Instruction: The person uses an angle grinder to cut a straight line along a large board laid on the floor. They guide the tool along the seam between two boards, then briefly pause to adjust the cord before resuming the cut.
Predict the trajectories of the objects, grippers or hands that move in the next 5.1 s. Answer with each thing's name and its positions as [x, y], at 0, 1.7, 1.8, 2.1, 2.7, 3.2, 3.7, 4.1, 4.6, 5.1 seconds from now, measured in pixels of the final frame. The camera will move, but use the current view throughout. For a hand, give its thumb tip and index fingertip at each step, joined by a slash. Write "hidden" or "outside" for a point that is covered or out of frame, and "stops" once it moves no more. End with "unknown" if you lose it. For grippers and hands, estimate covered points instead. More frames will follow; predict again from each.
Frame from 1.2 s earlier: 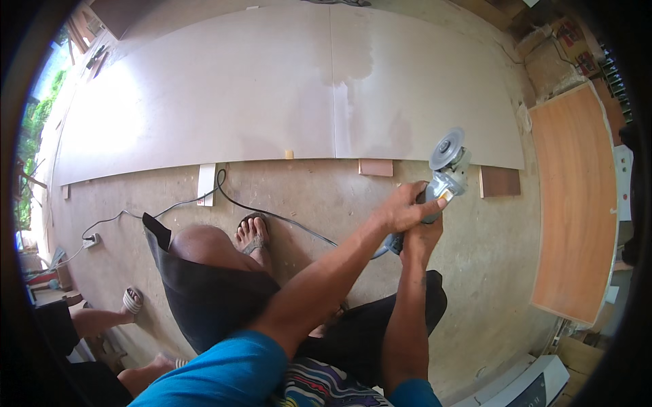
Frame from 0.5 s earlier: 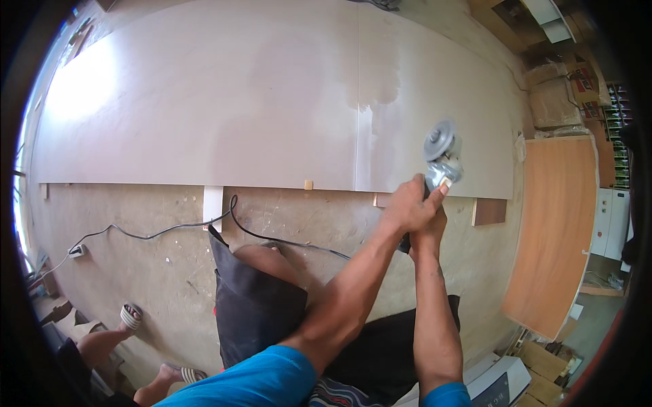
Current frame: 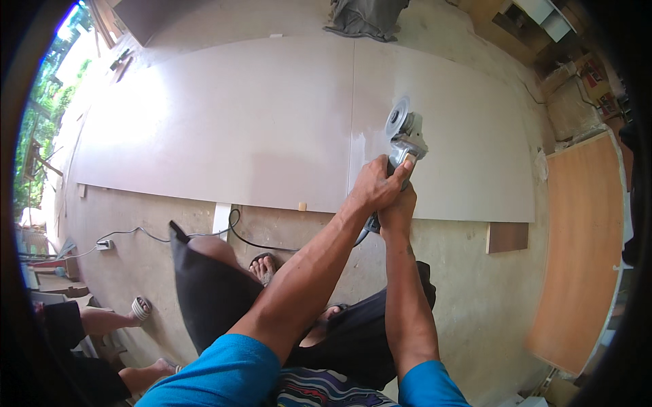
gray corded angle grinder: [406, 151] [419, 180] [419, 180] [404, 167] [373, 141] stops
left hand: [409, 162]/[388, 174] [425, 188]/[405, 203] [425, 189]/[404, 201] [402, 185]/[383, 190] [372, 162]/[360, 167] [374, 159]/[363, 167] [374, 161]/[366, 169] stops
right hand: [382, 173]/[386, 175] [393, 199]/[404, 204] [393, 196]/[402, 202] [382, 187]/[392, 196] [358, 165]/[369, 171] stops

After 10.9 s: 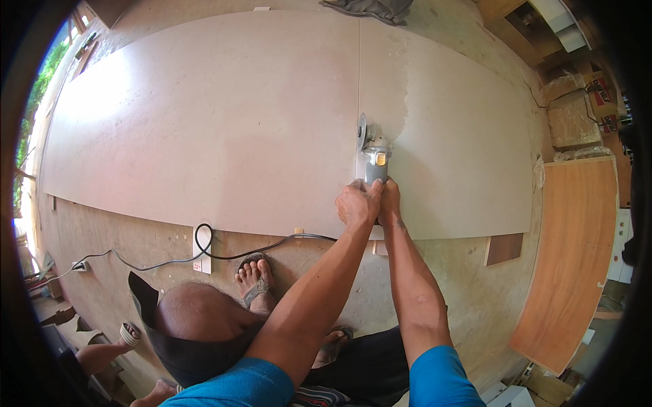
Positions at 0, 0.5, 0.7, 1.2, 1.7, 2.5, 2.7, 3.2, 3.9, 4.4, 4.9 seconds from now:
gray corded angle grinder: [377, 154] [377, 155] [376, 156] [376, 157] [376, 159] [377, 157] [376, 157] [377, 162] [377, 164] stops
left hand: [378, 181]/[365, 193] [379, 183]/[366, 194] [379, 185]/[367, 193] [378, 184]/[366, 194] [378, 187]/[365, 195] [380, 187]/[367, 196] [380, 187]/[367, 195] [380, 191]/[366, 197] [380, 194]/[368, 201] stops
right hand: [362, 181]/[374, 185] [362, 182]/[373, 185] [362, 184]/[373, 186] [364, 184]/[373, 185] [365, 186]/[373, 187] [365, 184]/[373, 187] [364, 185]/[373, 187] [368, 189]/[373, 189] [366, 192]/[373, 192] stops

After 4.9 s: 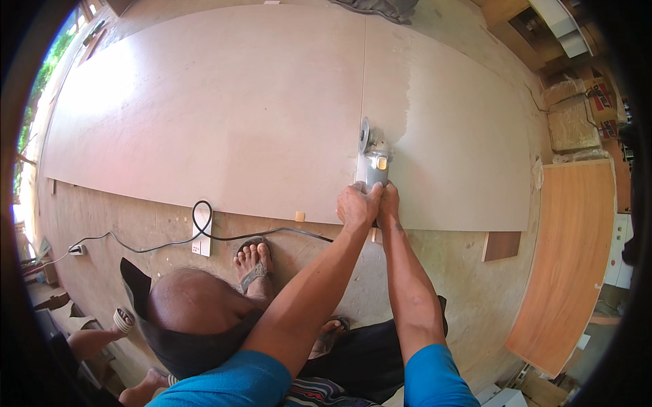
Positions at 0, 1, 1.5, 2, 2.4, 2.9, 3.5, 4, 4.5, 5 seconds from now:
gray corded angle grinder: [378, 158] [377, 160] [377, 163] [376, 162] [376, 161] [376, 164] [375, 166] [375, 165] [375, 169] [375, 172]
left hand: [380, 186]/[366, 193] [379, 188]/[366, 194] [378, 191]/[365, 198] [379, 190]/[365, 196] [378, 188]/[365, 198] [379, 193]/[365, 198] [378, 194]/[364, 199] [378, 194]/[365, 200] [378, 197]/[364, 203] [377, 200]/[365, 207]
right hand: [367, 184]/[373, 185] [367, 185]/[373, 188] [366, 190]/[373, 191] [365, 188]/[373, 191] [365, 187]/[373, 191] [366, 190]/[373, 193] [366, 191]/[373, 194] [364, 191]/[372, 194] [368, 194]/[372, 196] [365, 197]/[372, 200]

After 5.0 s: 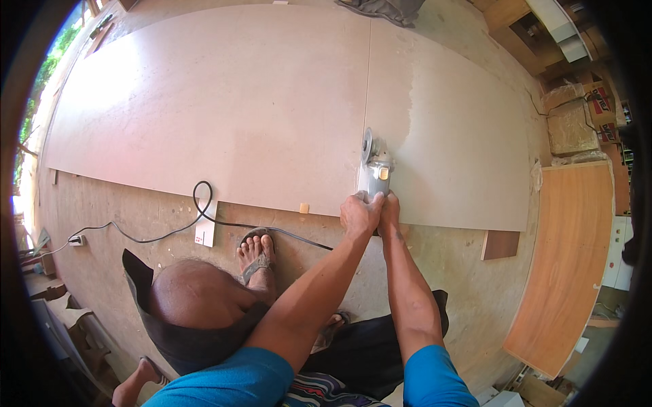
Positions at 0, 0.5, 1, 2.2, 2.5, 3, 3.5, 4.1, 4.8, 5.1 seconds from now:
left hand: [381, 194]/[369, 202] [381, 193]/[369, 201] [381, 195]/[368, 201] [381, 197]/[368, 204] [381, 198]/[368, 205] [380, 201]/[367, 208] [380, 204]/[367, 210] stops
right hand: [369, 193]/[375, 196] [368, 191]/[375, 193] [372, 193]/[374, 195] [366, 196]/[374, 198] [367, 197]/[374, 199] [368, 199]/[374, 201] [368, 201]/[373, 203] [367, 201]/[374, 202] [363, 205]/[373, 206] [363, 207]/[372, 208]

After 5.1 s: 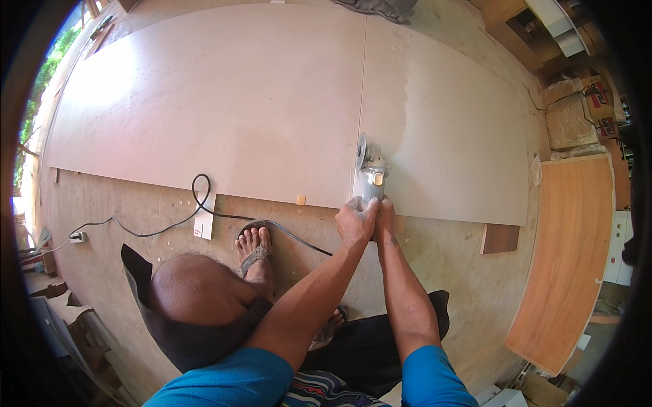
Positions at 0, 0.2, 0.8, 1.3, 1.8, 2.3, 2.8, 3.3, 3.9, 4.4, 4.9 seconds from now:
gray corded angle grinder: [374, 173] [373, 173] [373, 176] [372, 175] [372, 177] [372, 180] [372, 182] [372, 183] [372, 179] [372, 183] [372, 186]
left hand: [377, 200]/[363, 203] [375, 200]/[363, 206] [377, 202]/[362, 208] [376, 201]/[358, 212] [376, 204]/[358, 213] [373, 206]/[365, 217] [372, 209]/[365, 222] [373, 210]/[362, 219] [373, 205]/[361, 212] [373, 209]/[362, 217] [373, 213]/[361, 222]
right hand: [360, 200]/[369, 202] [361, 200]/[369, 202] [358, 203]/[368, 203] [358, 204]/[368, 204] [358, 204]/[367, 206] [358, 207]/[367, 207] [360, 208]/[368, 208] [356, 210]/[368, 209] [356, 207]/[370, 205] [357, 209]/[369, 210] [357, 214]/[368, 214]

